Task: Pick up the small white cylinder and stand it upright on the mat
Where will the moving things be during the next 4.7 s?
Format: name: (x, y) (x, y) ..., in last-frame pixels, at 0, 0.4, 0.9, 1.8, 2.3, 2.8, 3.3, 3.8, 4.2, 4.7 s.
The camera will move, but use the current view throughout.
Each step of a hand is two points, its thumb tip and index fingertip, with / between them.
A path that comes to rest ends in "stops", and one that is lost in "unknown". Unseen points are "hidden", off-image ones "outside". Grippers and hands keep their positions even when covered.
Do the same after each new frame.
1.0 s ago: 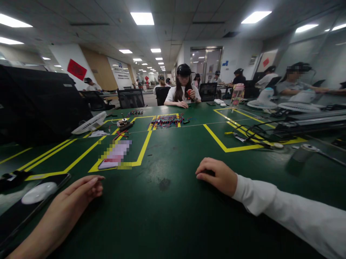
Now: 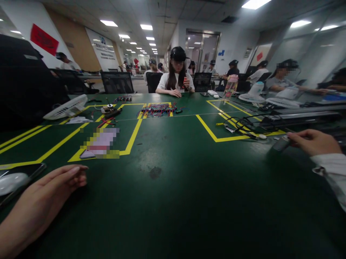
small white metal cylinder: (281, 143) (281, 143) (281, 143) (181, 164) (181, 163) (181, 163) (181, 163) (181, 163) (260, 142) (287, 148)
tiny dark metal nut: hidden hidden hidden hidden (182, 155) (182, 141) (190, 166) stops
right hand: (287, 137)/(294, 139) (290, 136)/(295, 135) (281, 146)/(297, 127) (182, 172)/(180, 156) (188, 145)/(182, 147) (186, 144)/(184, 142) (195, 171)/(192, 164) (180, 174)/(176, 152) (254, 139)/(259, 133) (275, 147)/(286, 134)

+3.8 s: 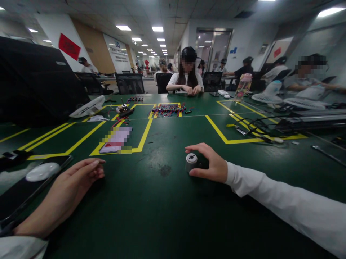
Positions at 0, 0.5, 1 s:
small white metal cylinder: (191, 163) (275, 145) (308, 153)
right hand: (189, 173)/(186, 151) (269, 142)/(274, 136) (293, 152)/(307, 138)

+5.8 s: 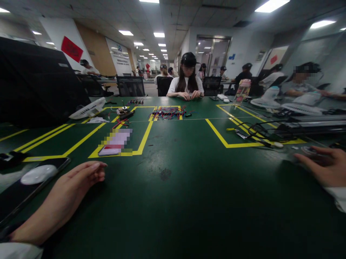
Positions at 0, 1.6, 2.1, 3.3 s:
tiny dark metal nut: hidden (194, 159) (195, 175) (195, 175)

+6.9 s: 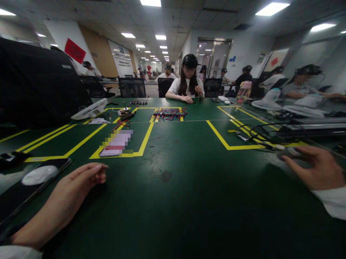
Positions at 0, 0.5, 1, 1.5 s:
small white metal cylinder: (289, 156) (183, 174) stops
tiny dark metal nut: hidden hidden (184, 166) (194, 155)
right hand: (276, 158)/(284, 147) (187, 182)/(183, 167) (187, 170)/(185, 162) (195, 162)/(193, 159)

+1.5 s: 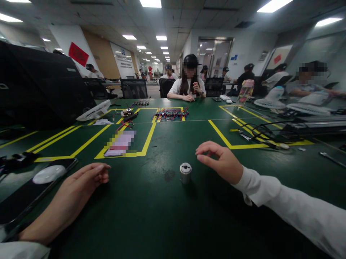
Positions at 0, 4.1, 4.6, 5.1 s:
small white metal cylinder: (185, 173) (185, 173) (185, 173) (279, 153)

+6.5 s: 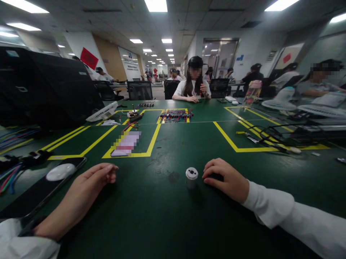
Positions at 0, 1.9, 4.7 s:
right hand: (206, 181)/(205, 178) (272, 177)/(270, 163) unknown

